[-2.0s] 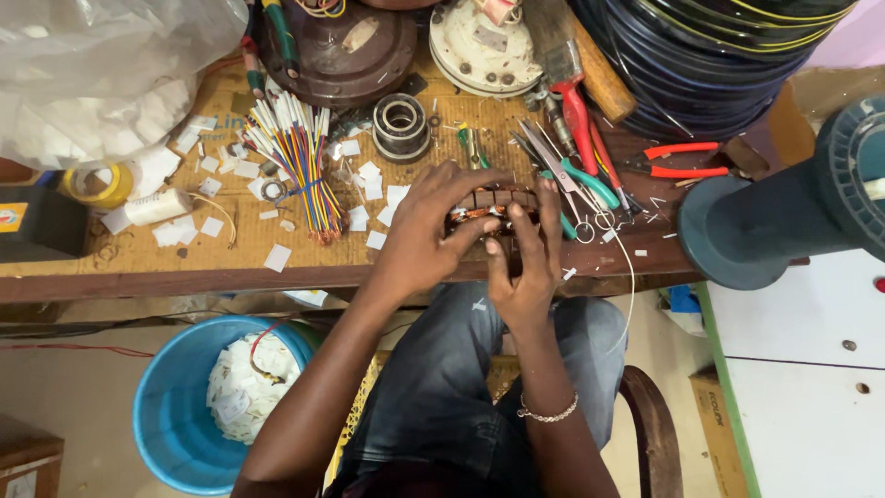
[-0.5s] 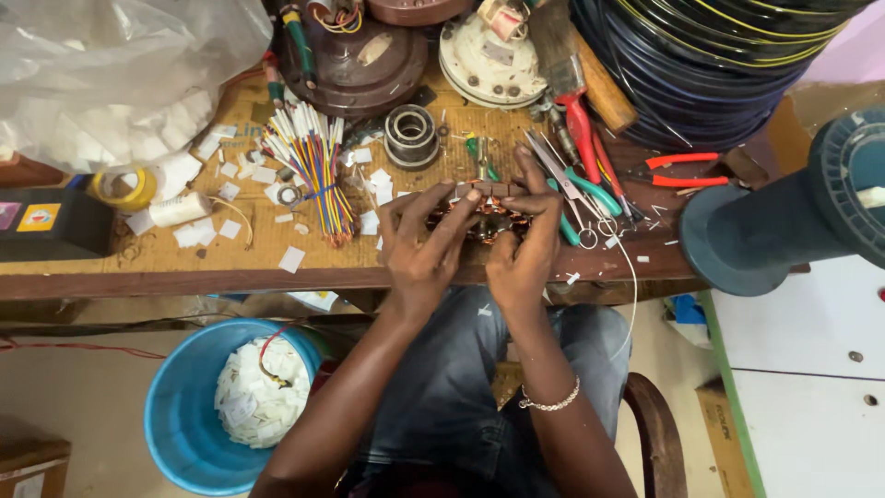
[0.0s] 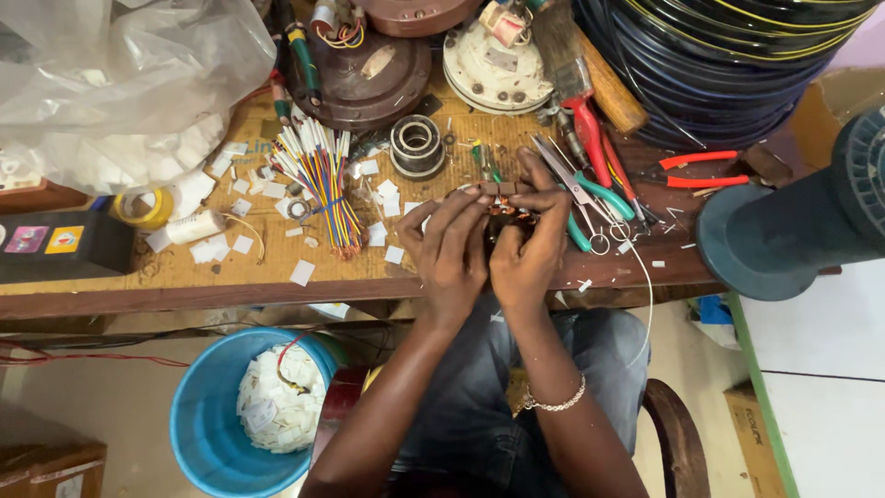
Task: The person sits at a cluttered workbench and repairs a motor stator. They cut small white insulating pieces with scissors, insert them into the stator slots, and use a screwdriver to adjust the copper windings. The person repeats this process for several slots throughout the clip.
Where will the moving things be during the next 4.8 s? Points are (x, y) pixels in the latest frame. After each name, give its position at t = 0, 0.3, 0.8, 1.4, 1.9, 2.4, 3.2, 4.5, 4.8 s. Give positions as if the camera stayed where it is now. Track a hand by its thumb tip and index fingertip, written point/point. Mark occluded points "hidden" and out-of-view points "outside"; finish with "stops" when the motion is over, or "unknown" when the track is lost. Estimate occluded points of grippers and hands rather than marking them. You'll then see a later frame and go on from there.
copper-wound motor stator: (495, 208) (503, 209) (483, 216) (496, 229) (507, 232) (503, 211) (512, 231) (489, 190) (482, 180)
left hand: (482, 216)/(482, 199) (484, 223)/(485, 205) (486, 225)/(477, 168) (494, 248)/(500, 211) (505, 273)/(513, 205) (508, 228)/(512, 178) (508, 249)/(521, 206) (337, 246)/(338, 238) (256, 245)/(257, 241)
right hand: (520, 223)/(523, 202) (520, 230)/(531, 209) (513, 241)/(517, 223) (513, 250)/(524, 241) (517, 248)/(539, 204) (527, 233)/(531, 214) (517, 241)/(561, 205) (506, 196)/(521, 144) (497, 189)/(495, 144)

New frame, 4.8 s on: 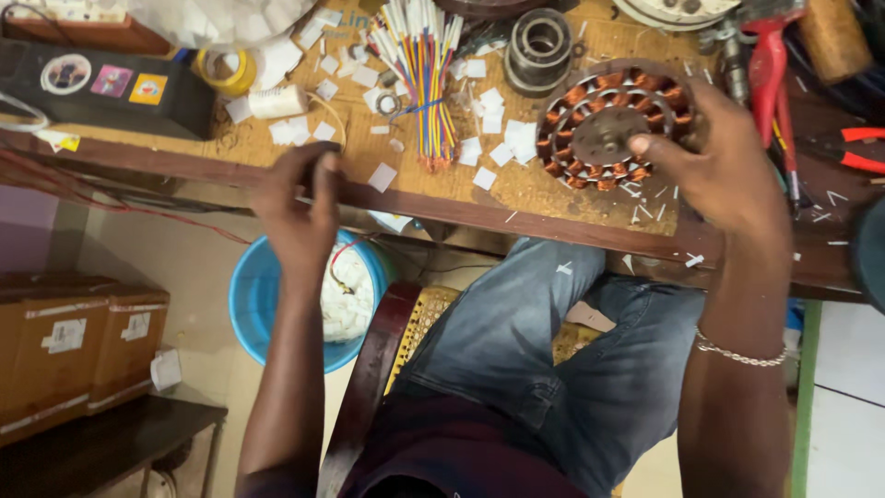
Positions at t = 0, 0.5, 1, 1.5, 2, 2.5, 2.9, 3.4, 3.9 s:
steel scissors: (727, 160) (727, 160) (727, 160) (727, 160) (735, 200) (772, 253) (597, 284) (598, 288) (606, 287)
small white insulating paper piece: (382, 177) (382, 177) (365, 202) (292, 187) (371, 243) (516, 236) (593, 230) stops
left hand: (329, 156)/(331, 150) (341, 191)/(334, 182) (362, 219)/(358, 208) (290, 195)/(285, 184) (361, 245)/(360, 234) (508, 234)/(513, 221) (586, 222)/(586, 221) (592, 223)/(587, 225) (587, 215)/(582, 223)
right hand: (628, 142)/(643, 80) (735, 136)/(744, 116) (776, 222)/(773, 211) (805, 270)/(801, 258) (729, 269)/(771, 236) (749, 318)/(789, 269) (563, 371)/(551, 307) (571, 382)/(550, 303) (587, 378)/(563, 300)

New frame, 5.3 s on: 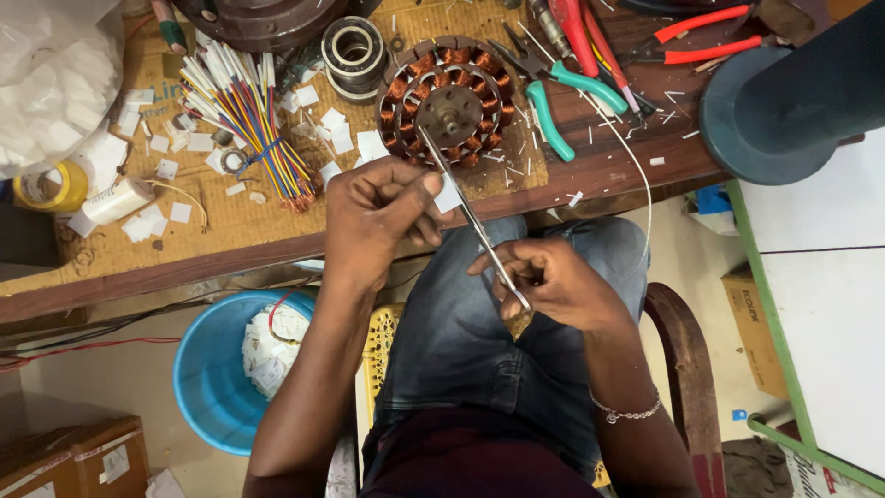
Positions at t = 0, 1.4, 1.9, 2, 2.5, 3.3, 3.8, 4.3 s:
steel scissors: (480, 232) (600, 216) (614, 177) (626, 173) (480, 270) (492, 247) stops
small white insulating paper piece: (447, 194) (479, 204) (495, 233) (501, 236) (450, 195) (468, 194) stops
left hand: (433, 180)/(435, 190) (479, 217)/(467, 238) (496, 253)/(499, 184) (493, 241)/(499, 186) (440, 187)/(441, 178) (457, 188)/(460, 177) (462, 185)/(465, 177) (465, 185)/(468, 177)
right hand: (488, 301)/(475, 271) (494, 204)/(524, 198) (510, 236)/(534, 205) (523, 226)/(543, 192) (477, 372)/(446, 305) (485, 352)/(460, 281) (484, 354)/(459, 280) (491, 347)/(485, 295)

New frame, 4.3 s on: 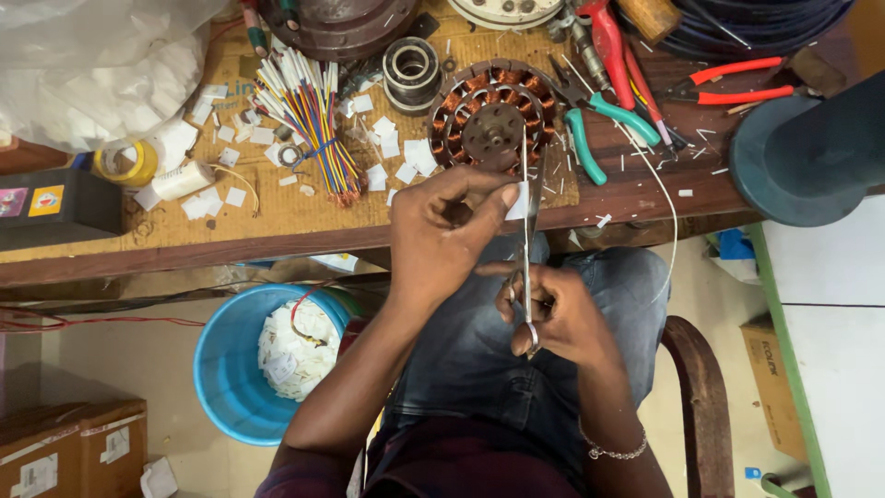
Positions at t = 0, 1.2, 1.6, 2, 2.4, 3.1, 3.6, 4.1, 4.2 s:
steel scissors: (527, 257) (654, 225) (660, 218) (613, 197) (520, 266) (646, 181) (618, 99) stops
small white insulating paper piece: (516, 202) (495, 171) (535, 225) (520, 225) (503, 212) (435, 188) (470, 217) (508, 201) (505, 195)
left hand: (508, 195)/(511, 188) (481, 168)/(483, 156) (529, 230)/(521, 210) (510, 222)/(514, 209) (498, 208)/(498, 211) (423, 180)/(431, 174) (455, 223)/(453, 214) (488, 200)/(486, 188) (492, 199)/(489, 179)
right hand: (514, 351)/(509, 305) (560, 268)/(565, 248) (547, 222)/(577, 201) (536, 272)/(536, 253) (507, 357)/(499, 310) (619, 247)/(641, 190) (661, 123)/(665, 108) (519, 208)/(523, 184) (519, 204)/(522, 187)

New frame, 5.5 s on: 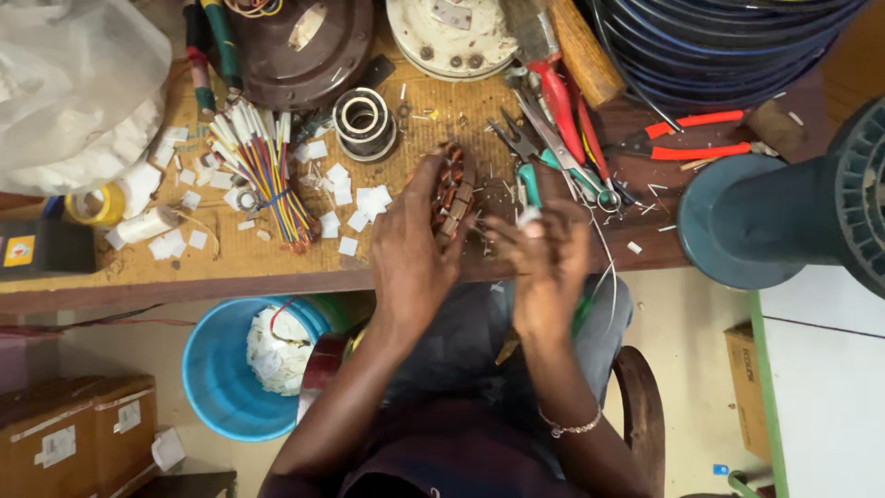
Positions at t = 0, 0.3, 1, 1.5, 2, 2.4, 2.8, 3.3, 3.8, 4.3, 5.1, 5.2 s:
copper-wound motor stator: (452, 196) (436, 221) (427, 230) (435, 213) (469, 210) (450, 210) (462, 207) (448, 206) stops
small white insulating paper piece: (528, 217) (643, 314) hidden hidden (606, 269) (542, 285) (559, 241) (508, 282) (495, 299) (489, 324) (493, 306) (492, 303)
green-handled screwdriver: (584, 307) (564, 314) (526, 327) (518, 185) (538, 268) stops
left hand: (467, 230)/(426, 152) (446, 245)/(383, 184) (428, 257)/(409, 194) (431, 250)/(416, 204) (427, 234)/(458, 197) (453, 240)/(455, 195) (444, 240)/(431, 203) (500, 293)/(501, 262) (487, 304)/(490, 296) (486, 326)/(486, 321) (487, 312)/(485, 299) (494, 312)/(494, 294)
right hand: (533, 230)/(550, 205) (639, 329)/(651, 326) (517, 316)/(524, 311) (625, 156)/(616, 148) (609, 270)/(620, 259) (546, 290)/(560, 282) (559, 250)/(574, 240) (522, 278)/(532, 276) (506, 299)/(510, 295) (496, 327)/(504, 322) (502, 304)/(502, 300) (507, 309)/(506, 303)

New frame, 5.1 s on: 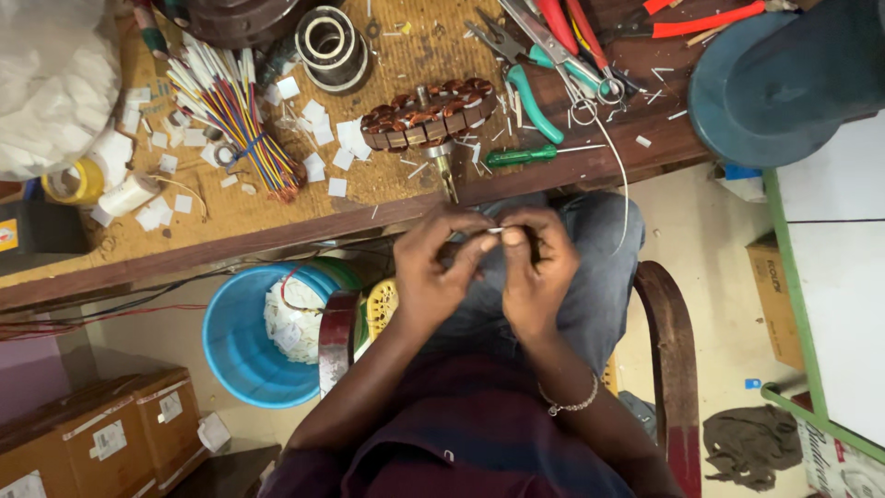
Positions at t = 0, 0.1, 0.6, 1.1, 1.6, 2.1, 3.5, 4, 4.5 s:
copper-wound motor stator: (427, 116) (427, 116) (427, 116) (427, 116) (427, 116) (427, 116) (438, 93) (420, 83) (414, 79)
small white insulating paper piece: (495, 230) (494, 227) (489, 219) (474, 247) (485, 248) (490, 263) (467, 122) (477, 121) (484, 107)
left hand: (490, 236)/(486, 221) (497, 235)/(495, 216) (480, 226)/(477, 215) (468, 251)/(468, 244) (479, 251)/(475, 242) (483, 284)/(483, 251) (452, 119)/(437, 60) (450, 111)/(445, 41) (450, 100)/(450, 46)
right hand: (505, 226)/(505, 223) (510, 230)/(509, 226) (498, 222)/(506, 208) (482, 251)/(488, 244) (492, 246)/(495, 237) (496, 262)/(505, 254) (475, 122)/(480, 114) (480, 117)/(489, 111) (488, 98)/(498, 90)

